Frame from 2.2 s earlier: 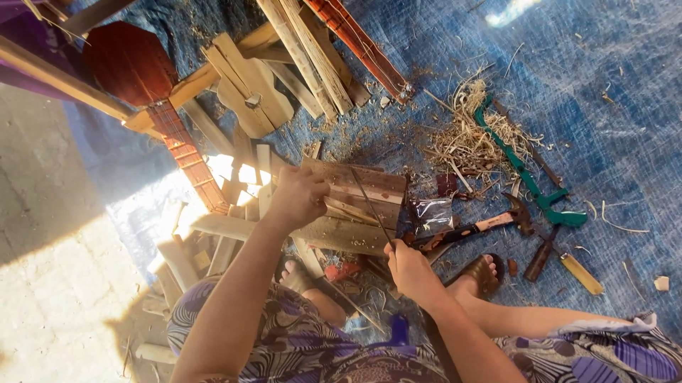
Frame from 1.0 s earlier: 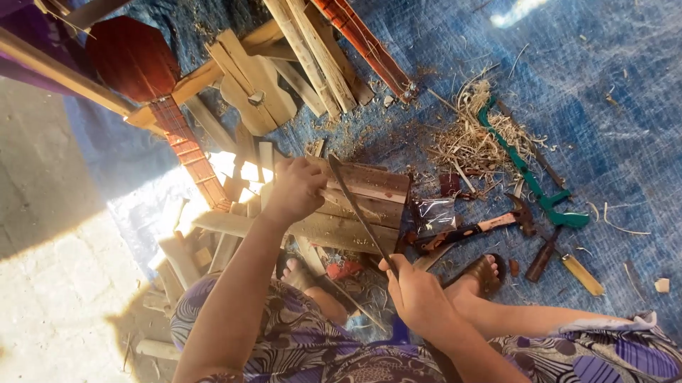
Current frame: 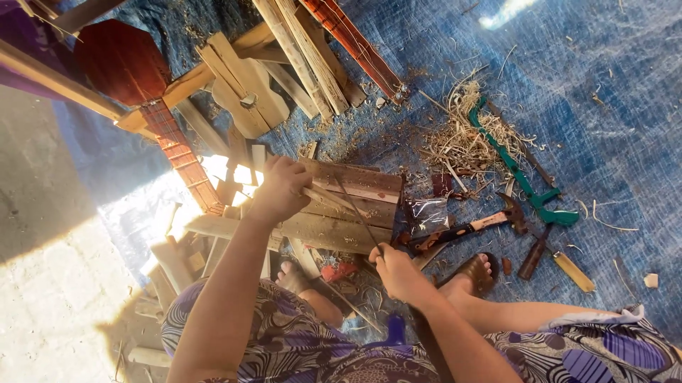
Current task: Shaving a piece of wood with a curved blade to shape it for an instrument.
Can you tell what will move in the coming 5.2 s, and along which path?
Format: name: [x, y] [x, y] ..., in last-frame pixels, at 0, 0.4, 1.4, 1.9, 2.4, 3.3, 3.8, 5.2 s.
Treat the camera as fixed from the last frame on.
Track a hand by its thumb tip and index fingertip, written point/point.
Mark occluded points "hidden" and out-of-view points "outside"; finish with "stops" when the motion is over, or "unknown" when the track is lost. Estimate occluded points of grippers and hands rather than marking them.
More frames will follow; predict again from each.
curved sickle blade with long dark handle: [378, 247] [385, 259] [380, 247] [381, 245] [391, 248] [372, 257] [383, 253] [380, 264]
rounded wooden panel with braces: [326, 198] [326, 200] [323, 197] [320, 198] [322, 197] [330, 216] [323, 196] [329, 203]
left hand: [303, 193]/[303, 190] [302, 193]/[302, 192] [298, 194]/[303, 189] [292, 191]/[296, 185] [295, 193]/[303, 181] [313, 205]/[314, 205] [304, 182]/[309, 191] [302, 188]/[308, 193]
right hand: [379, 258]/[373, 266] [382, 268]/[375, 277] [379, 258]/[372, 262] [379, 252]/[373, 255] [385, 256]/[375, 259] [368, 265]/[363, 264] [374, 264]/[366, 266] [375, 272]/[371, 284]

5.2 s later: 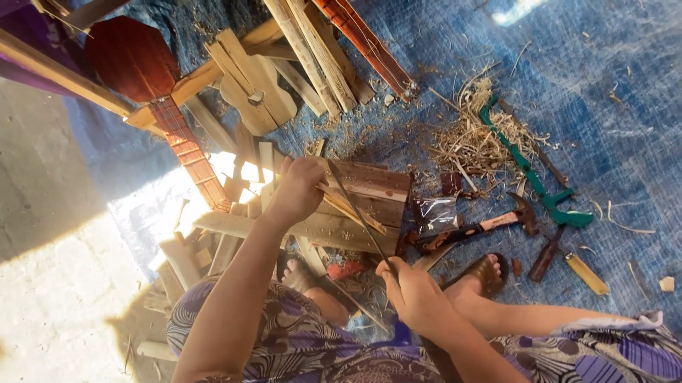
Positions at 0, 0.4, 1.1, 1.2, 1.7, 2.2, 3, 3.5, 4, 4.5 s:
curved sickle blade with long dark handle: [388, 263] [388, 261] [427, 234] [423, 236] [386, 240] [367, 238] [386, 232] [402, 233] [399, 251] [394, 259]
rounded wooden panel with braces: [337, 201] [336, 202] [336, 183] [335, 183] [338, 232] [341, 243] [349, 234] [342, 210] [330, 208] [325, 199]
left hand: [310, 186]/[316, 191] [305, 184]/[312, 187] [311, 192]/[308, 181] [320, 201]/[315, 184] [340, 224]/[335, 219] [334, 219]/[332, 219] [347, 216]/[340, 217] [327, 226]/[318, 220] [311, 199]/[314, 196] [309, 192]/[309, 186]
right hand: [383, 271]/[379, 283] [386, 271]/[381, 280] [417, 240]/[408, 245] [413, 241]/[406, 250] [383, 255]/[379, 256] [368, 249]/[370, 239] [384, 252]/[382, 249] [396, 244]/[389, 252] [389, 261]/[383, 274] [386, 268]/[381, 280]

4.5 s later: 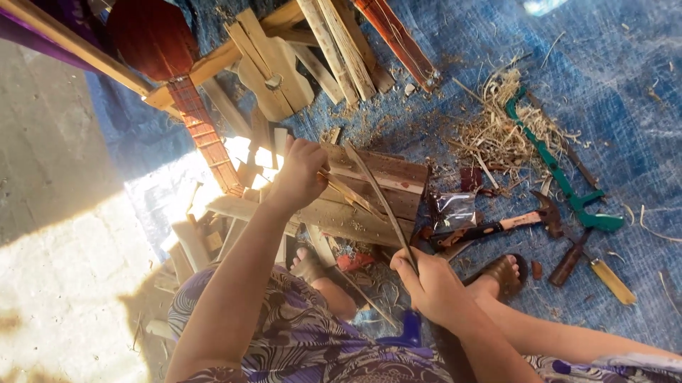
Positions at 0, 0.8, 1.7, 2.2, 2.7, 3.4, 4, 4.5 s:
curved sickle blade with long dark handle: [408, 251] [400, 244] [393, 233] [398, 238] [400, 231] [417, 236] [403, 229] [406, 227]
rounded wooden panel with braces: [339, 187] [328, 204] [356, 251] [355, 247] [353, 238] [365, 225] [365, 228] [367, 218]
left hand: [323, 180]/[322, 172] [312, 184]/[280, 166] [358, 217]/[355, 221] [355, 211]/[356, 218] [358, 212]/[357, 211] [366, 220]/[356, 228] [368, 215]/[359, 230] [371, 208]/[360, 225]
right hand: [399, 260]/[392, 272] [390, 256]/[386, 258] [391, 247]/[392, 239] [393, 247]/[391, 249] [398, 241]/[398, 239] [407, 242]/[401, 251] [399, 239]/[397, 253] [399, 240]/[397, 253]

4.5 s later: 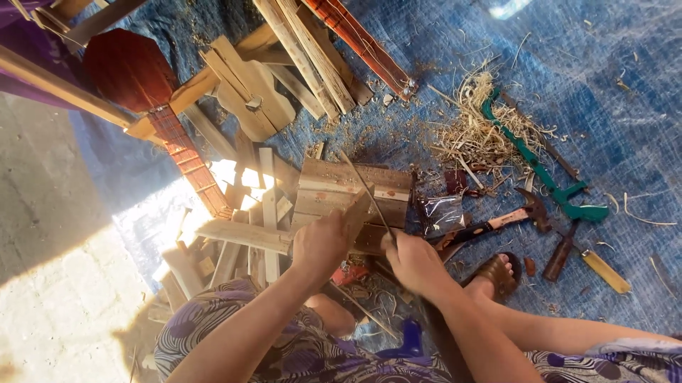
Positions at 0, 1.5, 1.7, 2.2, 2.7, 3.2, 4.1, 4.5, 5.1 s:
curved sickle blade with long dark handle: [390, 234] [411, 228] [392, 241] [390, 247] [410, 230] [385, 260] [391, 262] [388, 274] [378, 261]
rounded wooden panel with braces: [350, 229] [351, 221] [350, 221] [350, 223] [347, 221] [319, 203] [327, 208] [323, 208] [323, 213]
left hand: [353, 219]/[344, 237] [346, 234]/[344, 233] [346, 234]/[345, 231] [344, 233]/[342, 244] [328, 225]/[334, 222] [302, 185]/[303, 189] [300, 189]/[302, 200] [295, 192]/[299, 200] [296, 191]/[298, 193]
right hand: [383, 247]/[383, 261] [409, 237]/[410, 235] [390, 255]/[392, 250] [387, 254]/[390, 266] [405, 237]/[400, 243] [376, 265]/[376, 278] [379, 272]/[381, 286] [380, 281]/[382, 298] [376, 268]/[387, 285]

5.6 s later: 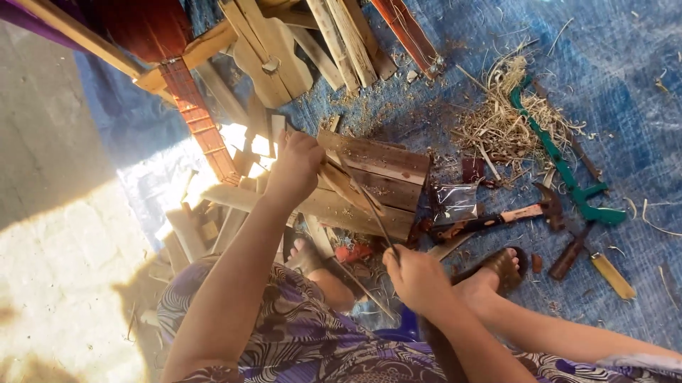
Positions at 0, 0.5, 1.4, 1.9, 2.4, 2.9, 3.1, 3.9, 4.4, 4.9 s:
curved sickle blade with long dark handle: [391, 247] [402, 249] [423, 227] [404, 230] [398, 233] [396, 225] [396, 231] [415, 235] [416, 240] [412, 245]
rounded wooden panel with braces: [339, 181] [339, 183] [379, 235] [367, 219] [379, 211] [366, 243] [361, 244] [206, 136] [227, 216] [236, 213]
left hand: [298, 161]/[310, 171] [303, 155]/[315, 160] [373, 219]/[369, 223] [378, 222]/[366, 208] [379, 214]/[363, 226] [377, 220]/[359, 230] [370, 219]/[356, 224] [165, 138]/[155, 152] [199, 243]/[199, 249] [258, 191]/[250, 177]
right hand: [388, 259]/[394, 275] [395, 259]/[401, 278] [414, 239]/[414, 247] [403, 238]/[405, 236] [406, 253]/[408, 249] [405, 242]/[408, 232] [402, 241]/[402, 239] [404, 251]/[413, 248] stops

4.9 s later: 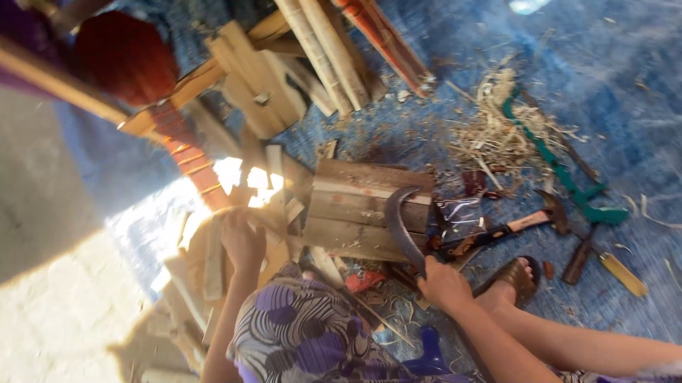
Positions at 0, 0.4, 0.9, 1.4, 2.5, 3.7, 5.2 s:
curved sickle blade with long dark handle: [421, 264] [411, 271] [409, 270] [412, 271] [404, 273] [404, 273] [396, 258]
rounded wooden panel with braces: [240, 253] [227, 244] stops
dark rectangular wood piece: [297, 176] [297, 176] [297, 176] [289, 187] [309, 248] [333, 249] [341, 209]
left hand: [259, 226]/[250, 213] [295, 192]/[309, 174] [299, 193]/[308, 176] [300, 186]/[298, 186] [284, 252]/[265, 237] [316, 251]/[304, 236] [336, 222]/[326, 217]
right hand: [419, 281]/[428, 272] [422, 279]/[426, 276] [424, 277]/[424, 273] [421, 281]/[427, 276] [485, 193]/[487, 193] [497, 204]/[500, 207] [413, 287]/[411, 249]

